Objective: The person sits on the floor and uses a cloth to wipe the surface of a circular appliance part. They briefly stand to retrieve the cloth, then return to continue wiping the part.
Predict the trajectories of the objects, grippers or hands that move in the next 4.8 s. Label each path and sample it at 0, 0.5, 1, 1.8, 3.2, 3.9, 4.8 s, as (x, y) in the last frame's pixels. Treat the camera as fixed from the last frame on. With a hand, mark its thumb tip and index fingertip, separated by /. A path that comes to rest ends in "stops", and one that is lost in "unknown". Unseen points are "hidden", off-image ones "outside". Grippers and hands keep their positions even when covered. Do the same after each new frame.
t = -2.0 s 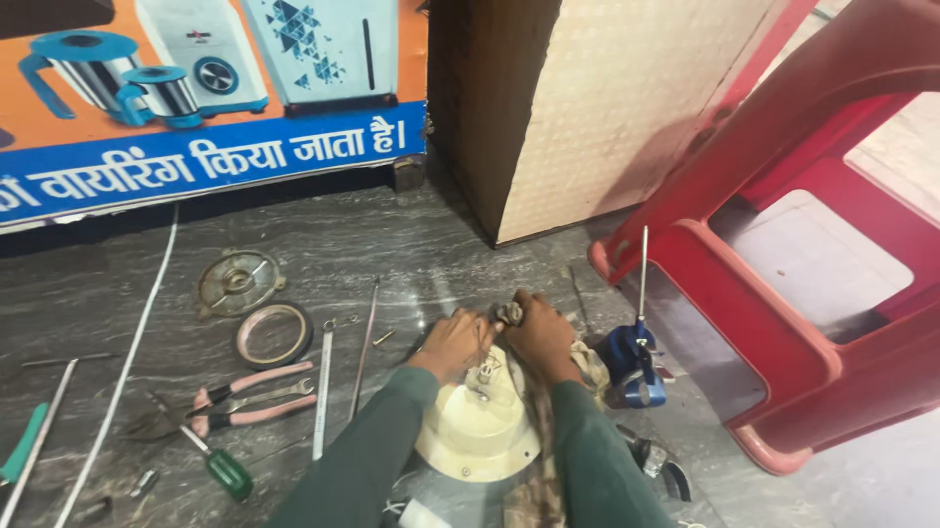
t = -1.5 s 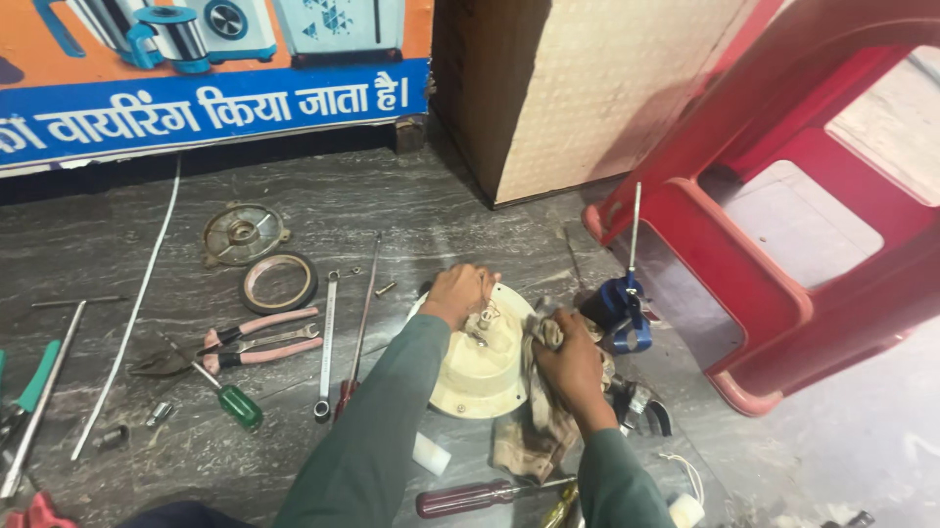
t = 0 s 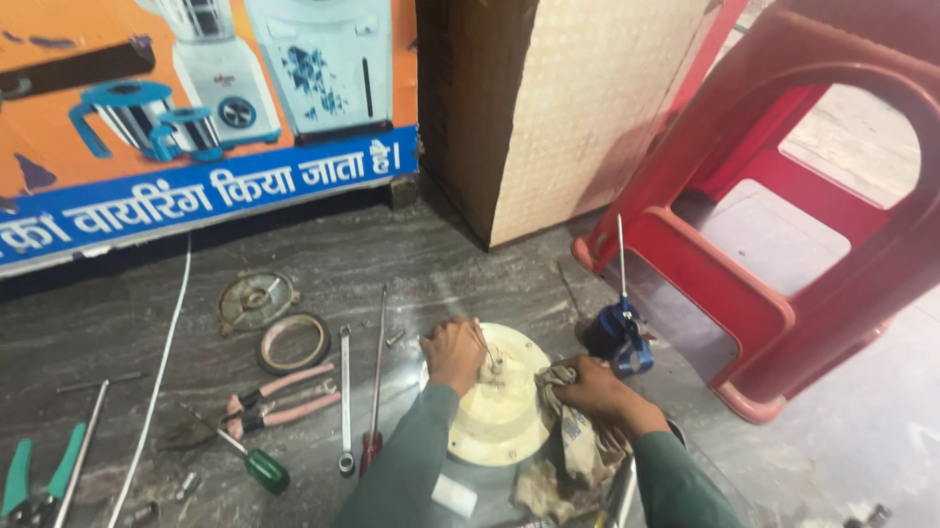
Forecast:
cream round fan motor housing: (492, 397) (496, 398) (494, 394) (483, 403) (489, 395) (484, 378) (479, 380)
dirty beige patterned cloth: (576, 437) (567, 392) (574, 428) (564, 434) (566, 350) (561, 419) (569, 400)
left hand: (477, 320)/(462, 326) (470, 325)/(454, 330) (467, 328)/(453, 335) (514, 337)/(478, 335) (465, 310)/(442, 331) (474, 297)/(450, 315) (475, 316)/(442, 292)
right hand: (552, 390)/(562, 364) (521, 342)/(535, 327) (537, 405)/(566, 391) (529, 385)/(546, 370) (495, 314)/(501, 304) (531, 364)/(544, 355) (524, 352)/(532, 337)

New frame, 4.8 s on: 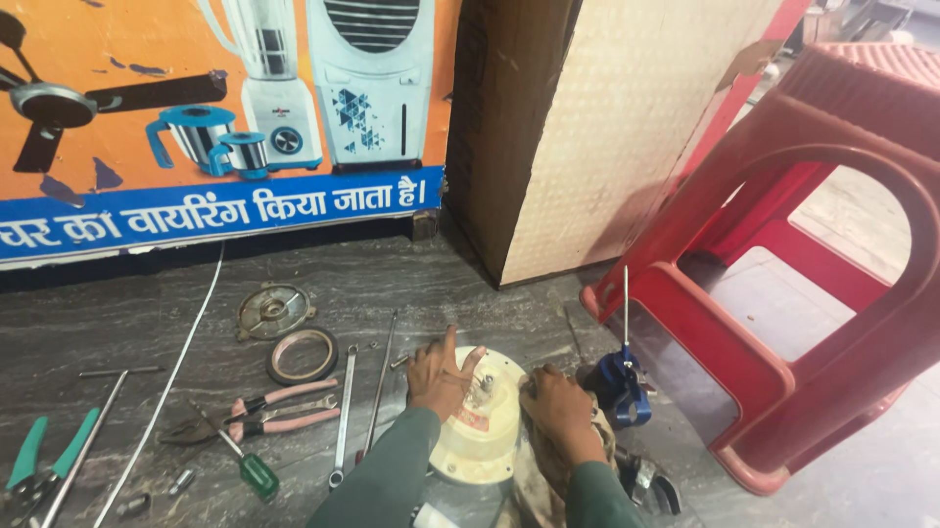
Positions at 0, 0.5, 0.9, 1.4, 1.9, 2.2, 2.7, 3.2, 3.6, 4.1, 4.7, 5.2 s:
cream round fan motor housing: (477, 417) (476, 437) (473, 435) (477, 444) (475, 443) (472, 438) (466, 448) (468, 445) (476, 445) (481, 440) (482, 447) (478, 451)
dirty beige patterned cloth: (566, 447) (553, 388) (560, 435) (557, 433) (556, 432) (567, 443) (543, 400) (548, 419) (570, 434) (574, 460) (560, 451) (562, 429)
left hand: (480, 351)/(450, 325) (476, 345)/(468, 364) (486, 347)/(474, 361) (490, 357)/(478, 367) (486, 351)/(479, 361) (486, 349)/(481, 361) (480, 355)/(469, 370) (475, 350)/(467, 369) (460, 359)/(453, 372) (461, 358)/(444, 373) (479, 366)/(450, 380) (480, 365)/(456, 381)
right hand: (524, 392)/(534, 379) (488, 362)/(497, 353) (523, 400)/(523, 379) (508, 382)/(510, 366) (517, 393)/(509, 379) (534, 429)/(527, 412) (498, 372)/(487, 359) (515, 394)/(504, 376) (530, 408)/(537, 386) (540, 440)/(545, 390) (525, 411)/(530, 378) (514, 390)/(516, 380)

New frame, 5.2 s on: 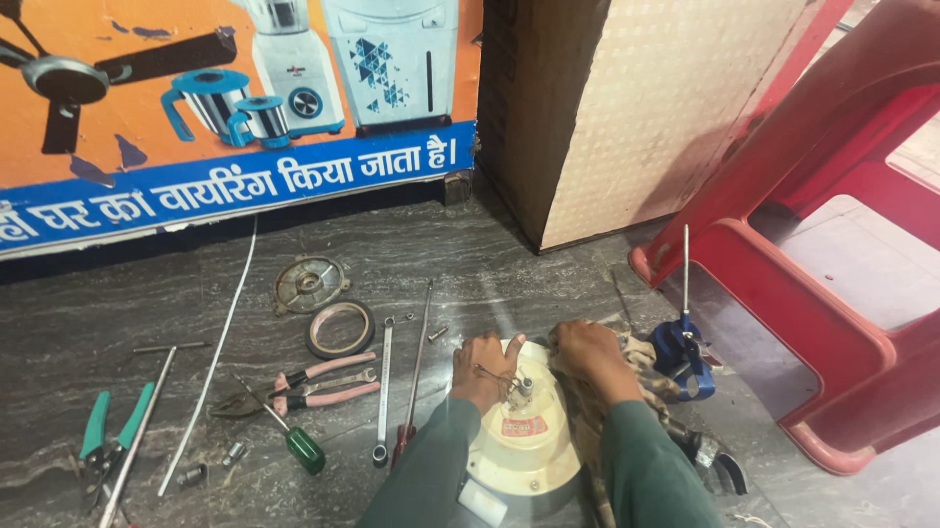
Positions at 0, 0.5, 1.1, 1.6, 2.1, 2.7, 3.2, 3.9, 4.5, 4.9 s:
dirty beige patterned cloth: (609, 399) (616, 416) (610, 408) (622, 428) (627, 432) (607, 424) (612, 431) (615, 429) (615, 432) (604, 417)
left hand: (521, 334)/(496, 350) (522, 336)/(501, 354) (518, 332)/(498, 348) (517, 335)/(499, 349) (515, 332)/(500, 348) (517, 335)/(500, 346) (519, 335)/(504, 347) (509, 334)/(497, 346) (500, 329)/(487, 353) (490, 332)/(477, 354)
right hand: (557, 359)/(559, 349) (584, 395)/(568, 381) (575, 377)/(571, 371) (581, 400)/(582, 386) (588, 432)/(589, 405) (574, 357)/(602, 331) (567, 386)/(566, 363) (583, 408)/(585, 378) (574, 445)/(568, 406) (567, 366)/(567, 346)

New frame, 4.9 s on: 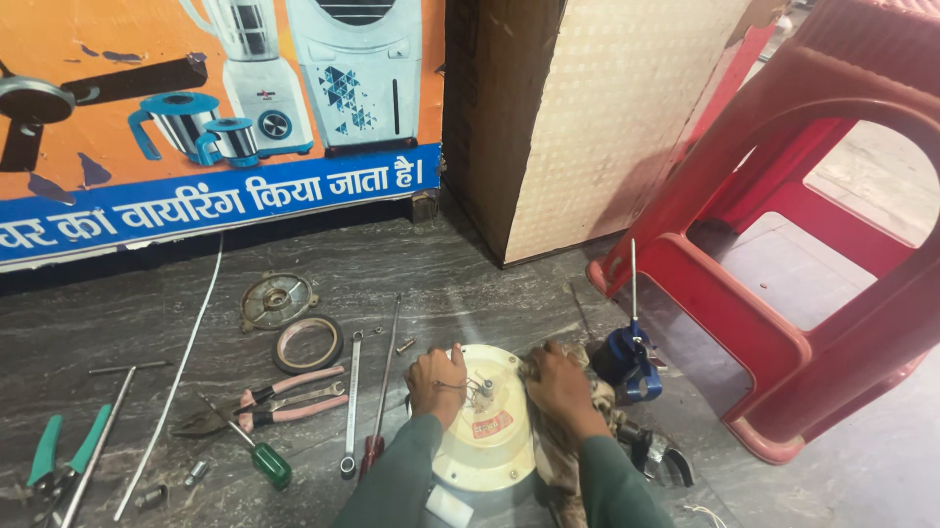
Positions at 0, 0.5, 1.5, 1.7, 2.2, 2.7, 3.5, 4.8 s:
dirty beige patterned cloth: (567, 422) (575, 432) (582, 446) (567, 420) (559, 407) (582, 449) (565, 403) (562, 407)
left hand: (458, 345)/(446, 367) (455, 339)/(432, 358) (469, 341)/(445, 336) (456, 346)/(430, 354) (462, 345)/(433, 368) (460, 345)/(433, 368) (467, 344)/(443, 370) (459, 341)/(441, 364)
right hand: (531, 375)/(531, 356) (538, 401)/(541, 382) (538, 410)/(540, 388) (519, 375)/(523, 355) (515, 358)/(511, 351) (539, 420)/(544, 397) (520, 363)/(508, 354) (517, 357)/(516, 353)

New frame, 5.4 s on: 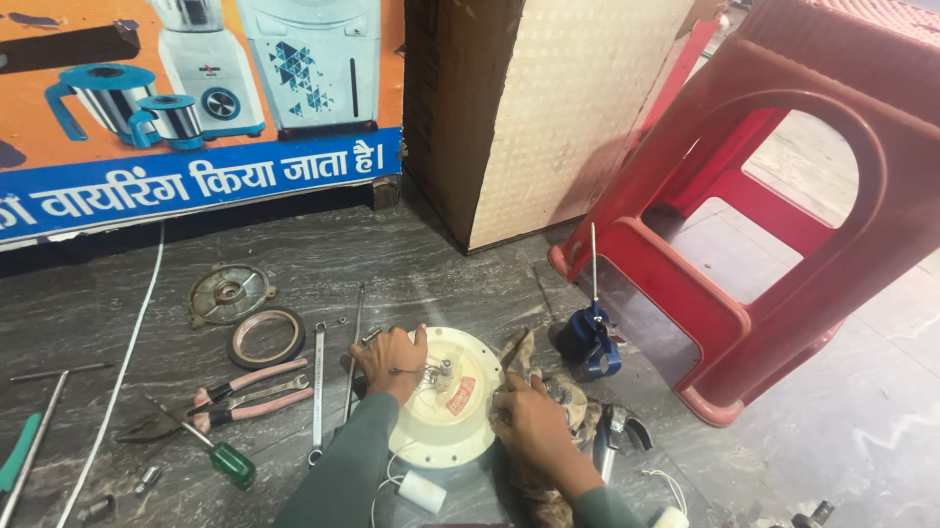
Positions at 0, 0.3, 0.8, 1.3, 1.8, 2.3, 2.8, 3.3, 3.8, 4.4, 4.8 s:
cream round fan motor housing: (442, 397) (442, 397) (441, 394) (440, 392) (440, 389) (436, 375) (428, 381) (426, 392) (440, 406) stops
dirty beige patterned cloth: (551, 425) (543, 422) (539, 417) (556, 427) (544, 428) (538, 397) (534, 400) (542, 424) (548, 433) (541, 430) (540, 429)
left hand: (421, 327)/(408, 354) (410, 332)/(398, 357) (405, 333)/(395, 358) (402, 332)/(389, 351) (398, 331)/(371, 349) (401, 315)/(378, 329) (410, 310)/(388, 326) (410, 322)/(389, 331) (418, 331)/(397, 339) (426, 339)/(404, 340) (425, 334)/(400, 341)
right hand: (497, 423)/(499, 417) (496, 394)/(498, 388) (493, 371)/(488, 359) (490, 428)/(490, 418) (496, 385)/(490, 374) (488, 345)/(487, 337) (490, 368)/(486, 356) (485, 406)/(488, 397) (488, 444)/(495, 441) (481, 380)/(490, 358) (480, 378)/(485, 362)

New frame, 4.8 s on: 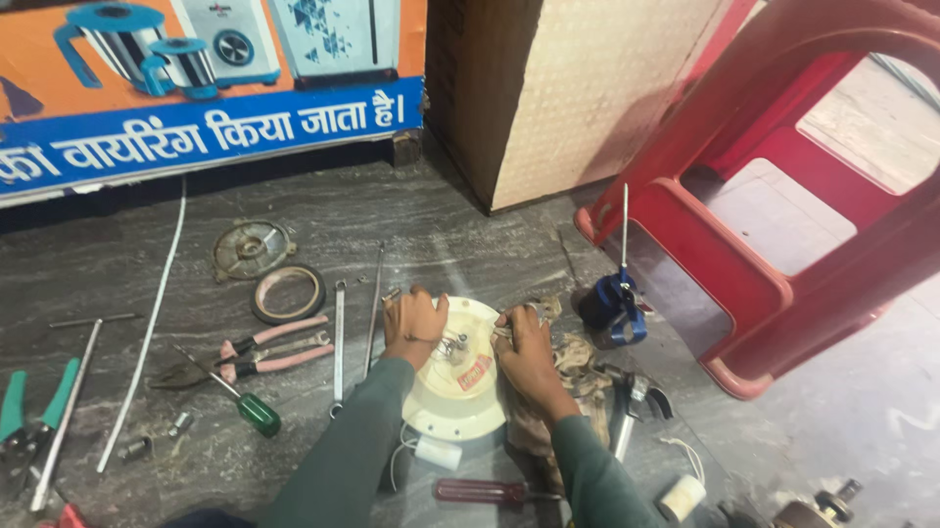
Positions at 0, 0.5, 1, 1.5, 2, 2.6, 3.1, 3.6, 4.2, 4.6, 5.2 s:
cream round fan motor housing: (452, 370) (454, 370) (455, 381) (460, 377) (454, 393) (448, 361) stops
dirty beige patterned cloth: (558, 393) (555, 397) (544, 359) (553, 378) (535, 354) (544, 400) (546, 395) (536, 367) (544, 387) (542, 380) (547, 403)
left hand: (445, 295)/(420, 302) (437, 299)/(419, 303) (447, 302)/(429, 309) (449, 301)/(432, 309) (462, 308)/(449, 305) (460, 291)/(418, 293) (473, 298)/(432, 317) (467, 292)/(436, 314) (475, 295)/(442, 310) (464, 295)/(436, 314) (455, 289)/(429, 306)
right hand: (499, 341)/(505, 325) (499, 354)/(508, 341) (475, 315)/(483, 309) (502, 371)/(514, 364) (467, 324)/(478, 316) (499, 361)/(522, 328) (503, 336)/(515, 326) (475, 305)/(486, 293) (499, 356)/(507, 346) (484, 311)/(491, 307) (503, 407)/(510, 388)

